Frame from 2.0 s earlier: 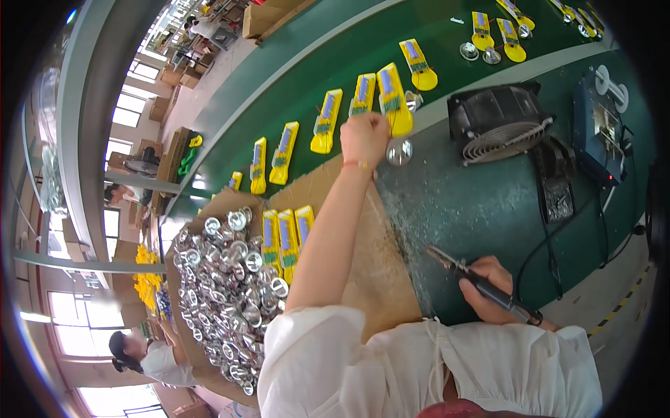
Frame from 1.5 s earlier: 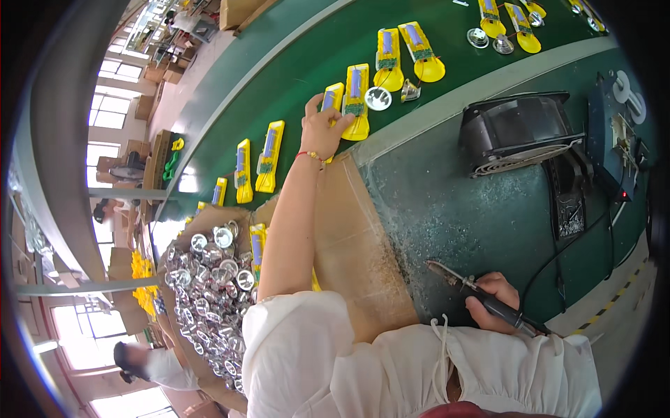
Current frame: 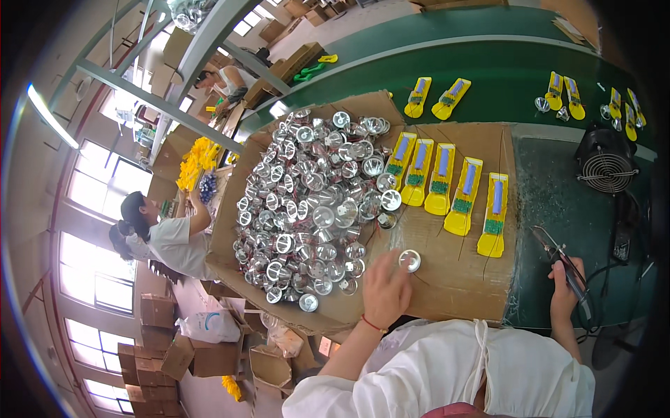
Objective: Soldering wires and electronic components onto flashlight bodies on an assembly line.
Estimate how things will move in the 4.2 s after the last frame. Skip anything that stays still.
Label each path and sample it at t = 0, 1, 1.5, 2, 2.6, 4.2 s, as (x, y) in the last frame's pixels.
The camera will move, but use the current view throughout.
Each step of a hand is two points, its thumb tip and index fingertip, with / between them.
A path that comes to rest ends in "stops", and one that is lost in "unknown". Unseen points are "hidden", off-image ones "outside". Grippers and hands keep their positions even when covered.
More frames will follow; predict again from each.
soldering iron with solder feeder: (571, 274) (546, 279) (543, 275) (545, 269) (552, 277) (564, 275)
silver LED reflector with wires: (409, 260) (460, 242) (465, 242) (465, 242) hidden hidden
left hand: (411, 274)/(404, 252) (476, 237)/(470, 236) (478, 238)/(472, 239) (479, 236)/(473, 238) (473, 240)/(468, 236) (480, 243)/(476, 233)
right hand: (559, 261)/(559, 258) (528, 270)/(534, 265) (522, 264)/(529, 260) (527, 258)/(531, 254) (537, 267)/(541, 261) (553, 265)/(556, 260)

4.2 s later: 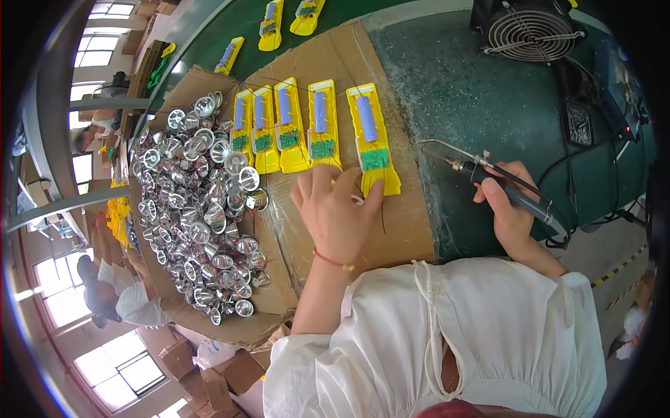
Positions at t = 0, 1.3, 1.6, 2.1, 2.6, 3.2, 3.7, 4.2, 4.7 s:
soldering iron with solder feeder: (507, 190) (486, 198) (487, 198) (506, 192) (514, 189) (521, 179) (506, 196) (467, 206) (458, 197)
yellow flashlight body: (372, 140) (372, 140) (372, 140) (370, 135) outside (303, 13) stops
yellow flashlight body: (323, 126) (323, 126) (323, 126) (323, 126) (323, 126) (346, 137) (353, 145) stops
silver LED reflector with wires: hidden (354, 200) (355, 200) (361, 84) outside outside outside outside hidden
silver LED reflector with wires: hidden hidden hidden hidden hidden hidden hidden (366, 204) (359, 216)
left hand: (370, 182)/(357, 174) (371, 185)/(367, 186) (372, 186)/(368, 187) (366, 175)/(357, 173) outside (378, 176)/(373, 150) (255, 210)/(250, 205) (337, 194)/(335, 189) (348, 185)/(346, 184)
right hand: (485, 181)/(489, 171) (456, 191)/(462, 180) (462, 189)/(469, 182) (483, 185)/(488, 177) (489, 182)/(496, 175) (506, 170)/(506, 162) (485, 185)/(486, 176) (439, 202)/(445, 190) (423, 192)/(432, 182)

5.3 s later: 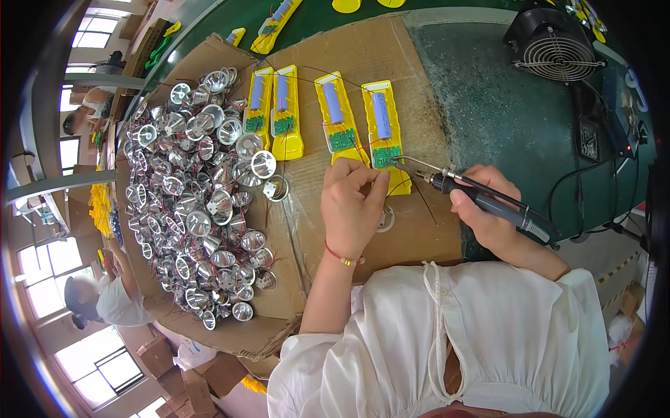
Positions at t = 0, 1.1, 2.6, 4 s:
soldering iron with solder feeder: (487, 201) (491, 198) (514, 187) (525, 186)
yellow flashlight body: (385, 138) (385, 138) (385, 138) outside
silver LED reflector with wires: (384, 217) (378, 219) (376, 217) (350, 13)
left hand: (384, 175)/(379, 176) (376, 182)/(371, 185) (336, 165)/(328, 163) outside
right hand: (455, 192)/(462, 185) (461, 188)/(465, 179) (490, 176)/(494, 170) (495, 171)/(501, 168)

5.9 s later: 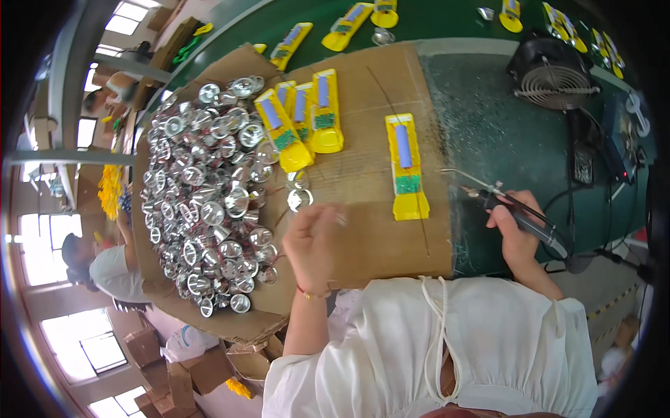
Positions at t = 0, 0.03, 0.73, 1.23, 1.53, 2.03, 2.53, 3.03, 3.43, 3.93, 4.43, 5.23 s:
soldering iron with solder feeder: (517, 217) (516, 220) (493, 230) (504, 227) (507, 227) (495, 222) (499, 216) (525, 213) (523, 209) (528, 201) (524, 205) (500, 227)
yellow flashlight body: (405, 167) (405, 167) (405, 167) (405, 167) (405, 167) (405, 167) (405, 167) (409, 165) (468, 4) stops
yellow flashlight body: (348, 26) (348, 26) (348, 26) (348, 26) (348, 26) (348, 26) (348, 26) (348, 26) (381, 14) (401, 99) (410, 166) (410, 166)
silver LED reflector with wires: (340, 219) (365, 225) (387, 230) (402, 233) (408, 226) (407, 228) (401, 230) (421, 227) (472, 27) stops
silver LED reflector with wires: hidden hidden hidden hidden hidden hidden hidden hidden hidden hidden (301, 202) (398, 240)
left hand: (323, 204)/(323, 199) (342, 210)/(344, 205) (405, 199)/(399, 200) (404, 198)/(398, 199) (405, 207)/(400, 201) (401, 201)/(396, 202) (397, 200)/(392, 204) (392, 205)/(387, 208) (422, 19)/(407, 16) (418, 134)/(390, 99) (278, 192)/(277, 193) (403, 204)/(399, 202)
right hand: (499, 206)/(503, 198) (495, 212)/(498, 204) (465, 222)/(472, 216) (478, 219)/(484, 211) (482, 220)/(487, 212) (467, 215)/(472, 208) (473, 205)/(475, 200) (501, 196)/(505, 193) (499, 193)/(504, 191) (509, 187)/(510, 184) (506, 190)/(506, 187) (471, 217)/(477, 210)

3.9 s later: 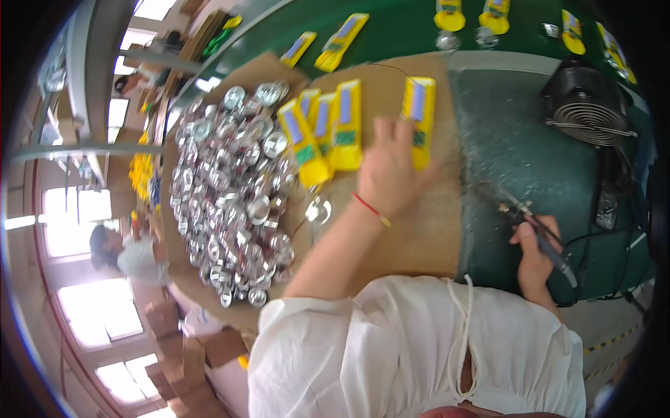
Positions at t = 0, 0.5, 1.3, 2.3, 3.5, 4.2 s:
soldering iron with solder feeder: (539, 238) (533, 243) (503, 266) (505, 263) (527, 254) (530, 245)
yellow flashlight body: (419, 121) (422, 192) stops
silver LED reflector with wires: hidden (311, 222) (401, 270) (405, 269) (428, 70) (428, 70)
left hand: (434, 159)/(407, 120) (295, 205)/(294, 205) (412, 228)/(409, 225) (415, 226)/(411, 224) (406, 221)/(403, 220) (290, 168)/(281, 183)
right hand: (522, 222)/(524, 217) (517, 226)/(518, 221) (475, 252)/(482, 245) (479, 250)/(485, 245) (507, 235)/(510, 229) (508, 226)/(510, 223)

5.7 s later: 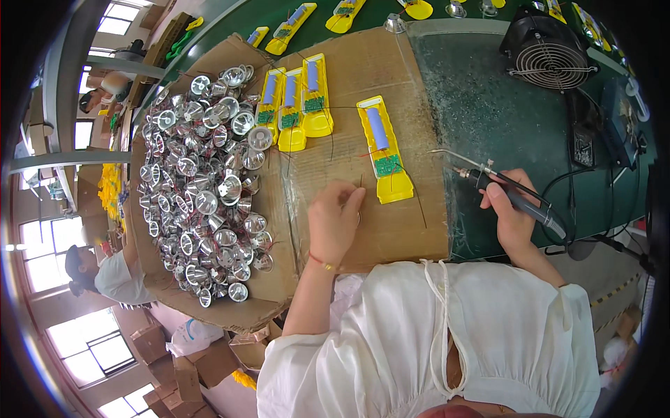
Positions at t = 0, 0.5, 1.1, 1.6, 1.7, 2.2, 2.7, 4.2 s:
soldering iron with solder feeder: (516, 199) (487, 204) (490, 199) (490, 196) (493, 195) (489, 201) (486, 196) (514, 181)
yellow flashlight body: (384, 149) (384, 149) (384, 149) (384, 149) (384, 149) (384, 149) (384, 149) (348, 4)
silver LED reflector with wires: hidden hidden hidden hidden hidden hidden (380, 216) (336, 45)
left hand: (361, 192)/(356, 194) (382, 185)/(378, 188) (389, 187)/(383, 189) (388, 186)/(382, 189) (388, 186)/(382, 190) (386, 188)/(382, 189) (383, 180)/(379, 184) (333, 18)/(332, 26)
right hand: (488, 185)/(491, 179) (455, 197)/(458, 187) (459, 190)/(463, 183) (460, 186)/(465, 181) (463, 185)/(468, 180) (458, 192)/(462, 186) (454, 187)/(459, 182) (487, 166)/(492, 164)

